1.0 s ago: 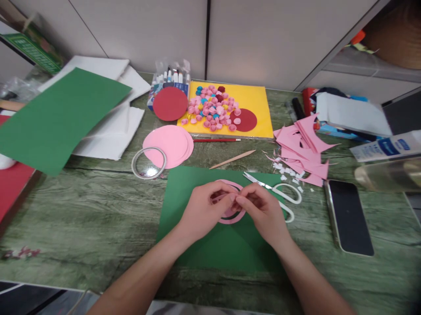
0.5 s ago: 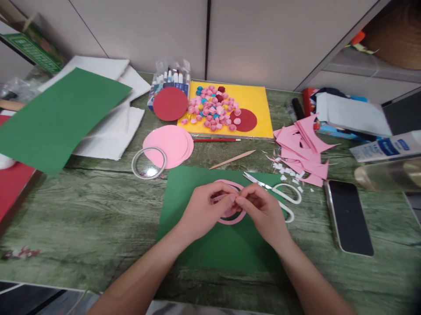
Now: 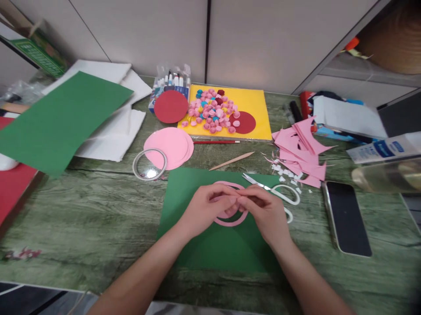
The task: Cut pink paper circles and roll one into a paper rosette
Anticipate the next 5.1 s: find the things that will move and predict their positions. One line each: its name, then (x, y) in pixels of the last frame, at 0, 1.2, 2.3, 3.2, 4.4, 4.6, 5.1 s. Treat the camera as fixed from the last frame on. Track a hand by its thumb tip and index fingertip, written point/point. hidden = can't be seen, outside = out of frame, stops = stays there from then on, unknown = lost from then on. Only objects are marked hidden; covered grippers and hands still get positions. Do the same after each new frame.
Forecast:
pink paper spiral: (230, 206) (231, 203) (228, 199) (230, 208) (236, 224) (243, 236) (241, 238)
left hand: (238, 198)/(240, 201) (240, 205)/(242, 199) (246, 217)/(246, 212) (236, 197)/(237, 199) (243, 215)/(249, 205) (249, 233)/(258, 215) (248, 232)/(256, 207)
right hand: (238, 198)/(236, 193) (240, 197)/(248, 201) (232, 209)/(250, 205) (236, 204)/(253, 204) (244, 204)/(244, 196) (252, 205)/(239, 193) (254, 207)/(243, 200)

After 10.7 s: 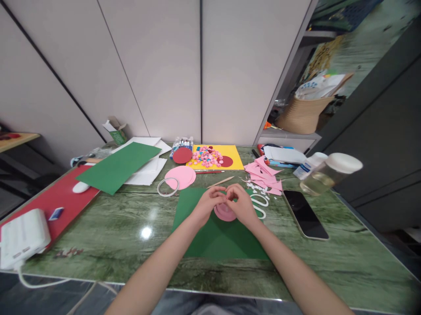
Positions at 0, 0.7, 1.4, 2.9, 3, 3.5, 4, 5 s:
right hand: (227, 199)/(229, 200) (224, 198)/(220, 196) (226, 198)/(229, 200) (226, 198)/(228, 200) (225, 198)/(228, 200) (226, 197)/(219, 194) (226, 197)/(225, 197) (224, 198)/(221, 196)

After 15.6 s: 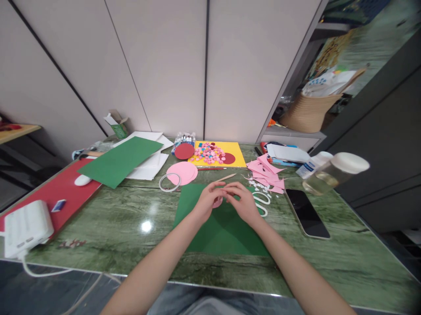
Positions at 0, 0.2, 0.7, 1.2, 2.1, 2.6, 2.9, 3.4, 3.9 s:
right hand: (226, 194)/(221, 193) (227, 194)/(224, 194) (226, 194)/(223, 192) (227, 194)/(223, 193) (227, 193)/(222, 191) (228, 194)/(230, 195) (227, 194)/(227, 193) (229, 193)/(224, 191) (228, 194)/(230, 195)

